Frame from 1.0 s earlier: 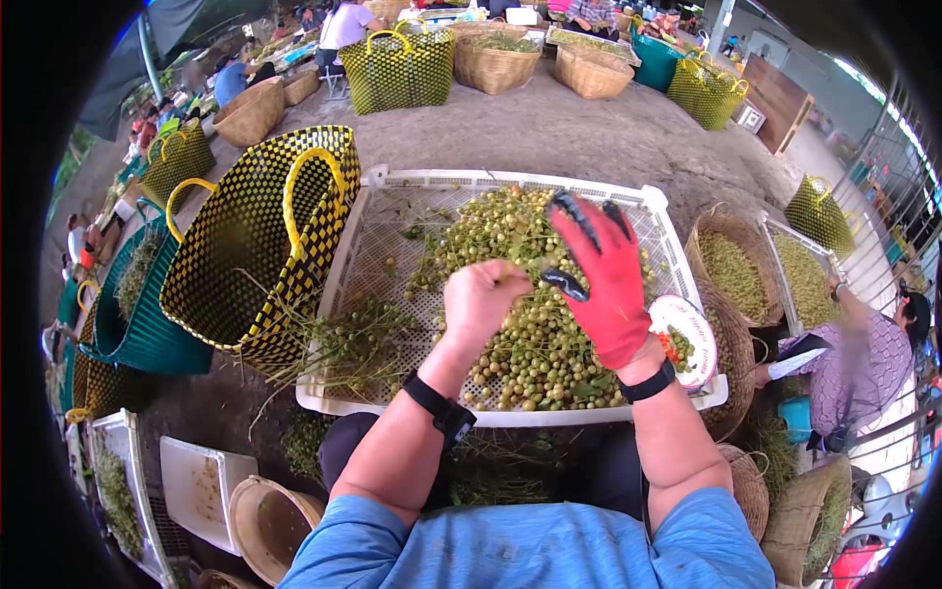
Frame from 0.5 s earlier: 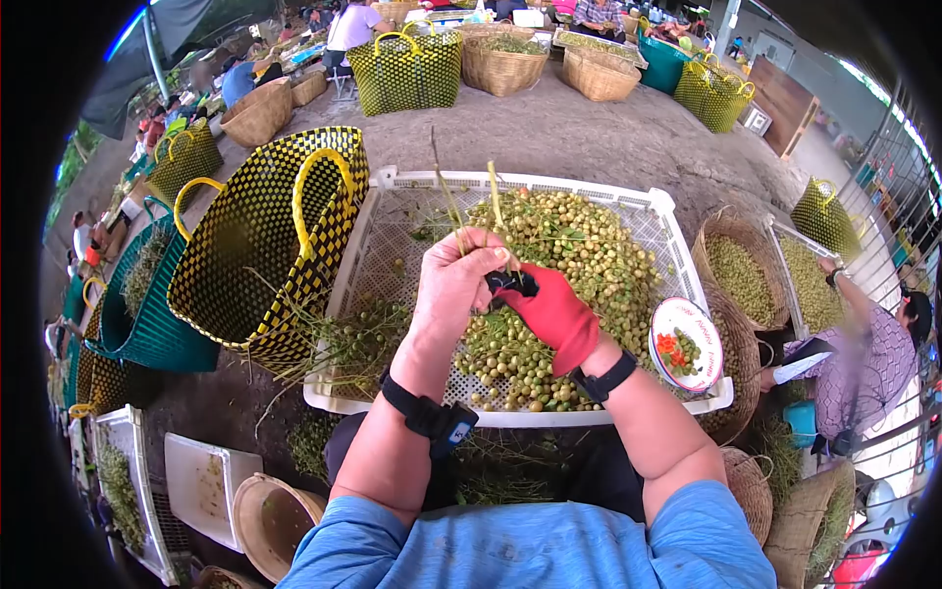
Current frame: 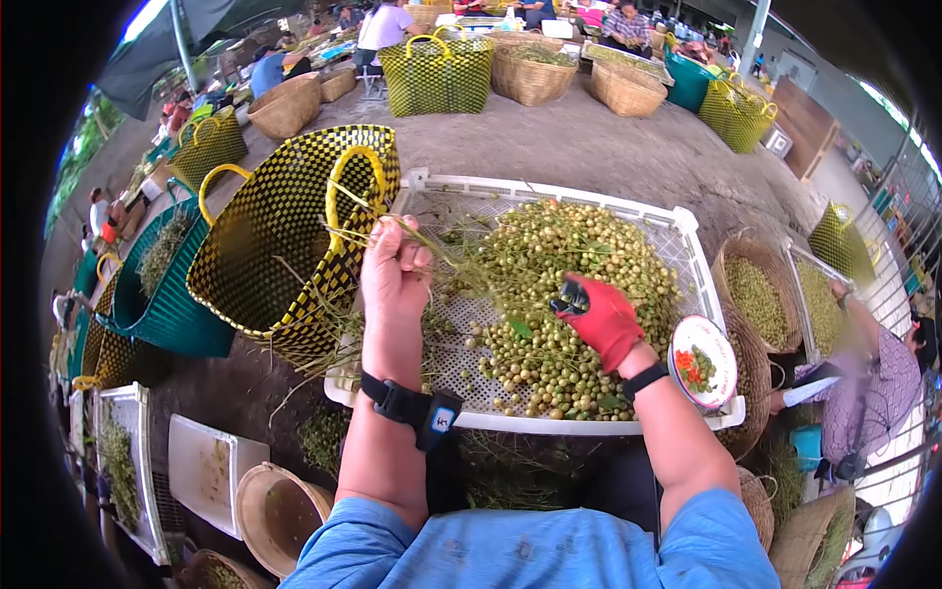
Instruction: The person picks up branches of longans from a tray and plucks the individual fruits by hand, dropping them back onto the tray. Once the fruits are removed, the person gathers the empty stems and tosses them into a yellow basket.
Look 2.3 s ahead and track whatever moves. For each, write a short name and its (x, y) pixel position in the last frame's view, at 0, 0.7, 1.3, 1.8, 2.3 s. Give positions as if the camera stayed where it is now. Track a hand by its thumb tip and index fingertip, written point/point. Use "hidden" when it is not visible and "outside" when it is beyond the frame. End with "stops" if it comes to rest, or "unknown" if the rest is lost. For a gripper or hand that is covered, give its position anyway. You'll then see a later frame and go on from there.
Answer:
bunch of thin longan branches: (439, 256) (477, 270) (478, 261) (483, 264) (496, 264)
left hand: (388, 221)/(391, 222) (451, 243)/(452, 248) (429, 242)/(434, 246) (436, 243)/(442, 247) (447, 242)/(456, 243)
right hand: (567, 310)/(570, 278) (540, 312)/(541, 308) (561, 320)/(562, 295) (576, 298)/(577, 290) (542, 310)/(546, 292)

